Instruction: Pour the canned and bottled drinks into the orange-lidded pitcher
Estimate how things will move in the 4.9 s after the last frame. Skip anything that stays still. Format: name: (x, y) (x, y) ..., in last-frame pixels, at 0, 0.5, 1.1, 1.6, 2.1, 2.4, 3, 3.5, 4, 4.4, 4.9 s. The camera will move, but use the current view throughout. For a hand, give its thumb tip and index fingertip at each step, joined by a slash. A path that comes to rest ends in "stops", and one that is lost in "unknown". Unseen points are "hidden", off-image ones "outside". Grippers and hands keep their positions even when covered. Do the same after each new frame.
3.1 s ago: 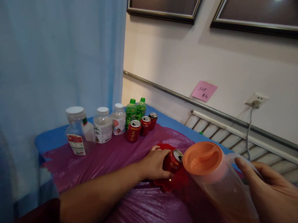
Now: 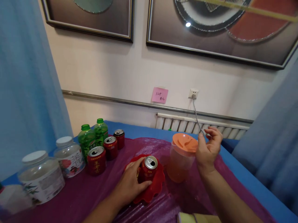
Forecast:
red drink can: (149, 170) (152, 169) (191, 182) (219, 161) (216, 157) (217, 162) stops
left hand: (147, 182)/(147, 158) (151, 180)/(150, 159) (155, 188)/(152, 160) (151, 173)/(151, 159) (149, 172)/(149, 159) (148, 172)/(149, 160) (143, 167)/(143, 158) (131, 146)/(128, 142) (114, 150)/(109, 140) (106, 155)/(92, 147) unknown
right hand: (202, 135)/(206, 132) (147, 183)/(154, 161) (184, 191)/(188, 173) (214, 157)/(219, 159) (209, 154)/(216, 155) (215, 168)/(218, 165) unknown

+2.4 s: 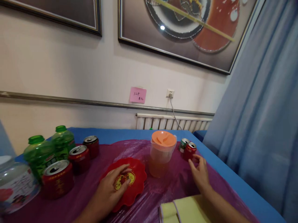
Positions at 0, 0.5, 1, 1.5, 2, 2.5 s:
left hand: (127, 180)/(128, 166) (121, 175)/(122, 166) (104, 156)/(101, 152) (83, 164)/(75, 154) (71, 173)/(47, 167) unknown

